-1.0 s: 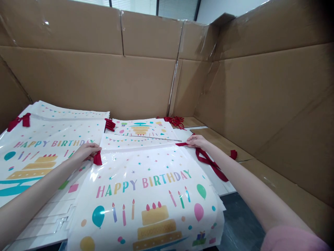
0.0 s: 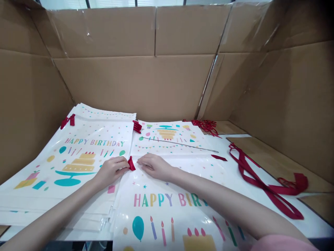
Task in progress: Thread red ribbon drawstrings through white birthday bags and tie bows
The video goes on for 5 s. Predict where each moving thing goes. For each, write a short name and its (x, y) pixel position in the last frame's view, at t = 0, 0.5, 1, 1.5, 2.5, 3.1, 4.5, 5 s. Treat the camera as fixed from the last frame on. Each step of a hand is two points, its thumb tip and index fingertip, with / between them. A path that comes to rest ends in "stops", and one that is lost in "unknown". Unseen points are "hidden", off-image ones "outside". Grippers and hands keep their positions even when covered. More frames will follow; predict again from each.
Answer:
white birthday bag with red drawstring: (180, 208) (178, 204) (178, 202) (179, 200) (180, 202) (181, 206) (179, 212) (178, 214)
left hand: (128, 167)/(131, 169) (127, 174)/(134, 174) (127, 179)/(136, 173) (126, 179)/(135, 174) (127, 170)/(136, 161) (127, 163)/(133, 156) (129, 152)/(131, 148) (126, 153)/(127, 150)
right hand: (144, 166)/(138, 165) (142, 172)/(133, 172) (144, 176)/(133, 172) (146, 174)/(134, 169) (145, 176)/(133, 173) (148, 177)/(136, 176) (214, 156)/(219, 157) (224, 152)/(225, 155)

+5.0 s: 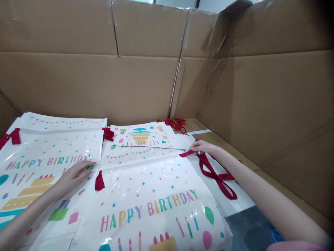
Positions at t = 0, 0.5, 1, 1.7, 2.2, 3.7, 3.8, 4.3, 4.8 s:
white birthday bag with red drawstring: (152, 216) (152, 216) (152, 216) (153, 215) (152, 215) (152, 215) (153, 214) (153, 216) (151, 223)
left hand: (92, 170)/(96, 164) (92, 171)/(96, 165) (101, 170)/(105, 165) (104, 169)/(98, 175) (104, 167)/(101, 165) (115, 157)/(117, 153) (116, 156)/(116, 153) (115, 153)/(115, 155) (103, 163)/(103, 166)
right hand: (188, 150)/(191, 152) (189, 150)/(190, 150) (189, 150)/(190, 150) (189, 150)/(191, 150) (190, 150)/(191, 150) (164, 151)/(161, 147) (163, 150)/(161, 146) (162, 149)/(163, 147) (167, 150)/(166, 151)

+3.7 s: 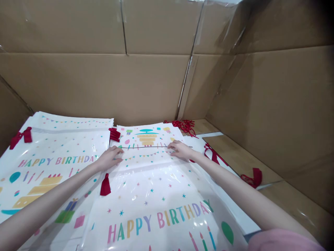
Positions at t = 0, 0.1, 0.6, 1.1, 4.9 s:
white birthday bag with red drawstring: (159, 223) (160, 221) (160, 225) (160, 234) (1, 206)
left hand: (122, 158)/(123, 154) (122, 157)/(122, 154) (121, 155)/(121, 156) (109, 165)/(109, 168) outside
right hand: (171, 154)/(168, 149) (171, 153)/(168, 148) (169, 152)/(171, 150) (176, 154)/(174, 154) (93, 89)/(97, 82)

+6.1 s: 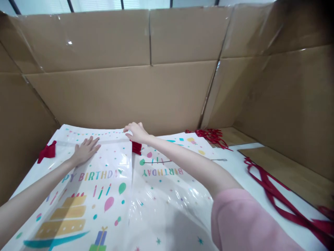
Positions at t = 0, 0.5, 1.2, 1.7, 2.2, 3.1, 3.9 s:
white birthday bag with red drawstring: (83, 183) outside stops
red ribbon: hidden hidden (305, 217) (303, 212) (305, 207) (238, 146) (188, 192)
bunch of red ribbons: (277, 199) (277, 199) (277, 199) (269, 211) (276, 212) (260, 189) (277, 190)
left hand: (99, 145)/(99, 138) (160, 160)/(156, 161) (267, 189)/(267, 189) (273, 187)/(267, 186) (270, 189)/(275, 187) (209, 127)/(200, 128) (167, 146)/(154, 148)
right hand: (127, 134)/(125, 134) outside (326, 218)/(322, 222) (306, 211)/(298, 206) (303, 202)/(294, 202) (316, 204)/(289, 192) (278, 170)/(261, 161)

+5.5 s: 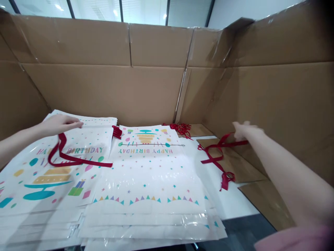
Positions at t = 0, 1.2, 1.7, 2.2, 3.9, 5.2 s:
long metal threading needle: (152, 144) (152, 144) (152, 144) (152, 144) (105, 190) (102, 206)
red ribbon: hidden (157, 136) (181, 149) (199, 163) (191, 172) (190, 181)
bunch of red ribbons: (219, 153) (222, 160) stops
right hand: (232, 135)/(233, 123) (179, 139)/(186, 144) (233, 142)/(232, 142) (138, 147)/(136, 146) (153, 174)/(155, 176) (154, 184)/(153, 177)

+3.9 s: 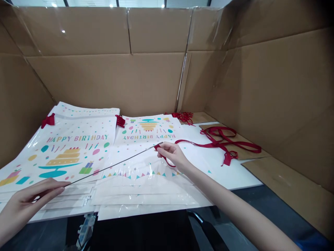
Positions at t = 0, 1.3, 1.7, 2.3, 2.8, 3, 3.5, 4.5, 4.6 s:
long metal threading needle: (112, 166) (108, 182) (112, 188) (192, 197) (255, 204) (231, 217) (235, 217) (235, 215) (234, 215)
red ribbon: (193, 144) (193, 149) (209, 162) (216, 172) (221, 179) (233, 187) (225, 174) (223, 165) (223, 164)
right hand: (157, 148)/(158, 152) (159, 155)/(157, 152) (171, 152)/(168, 149) unknown

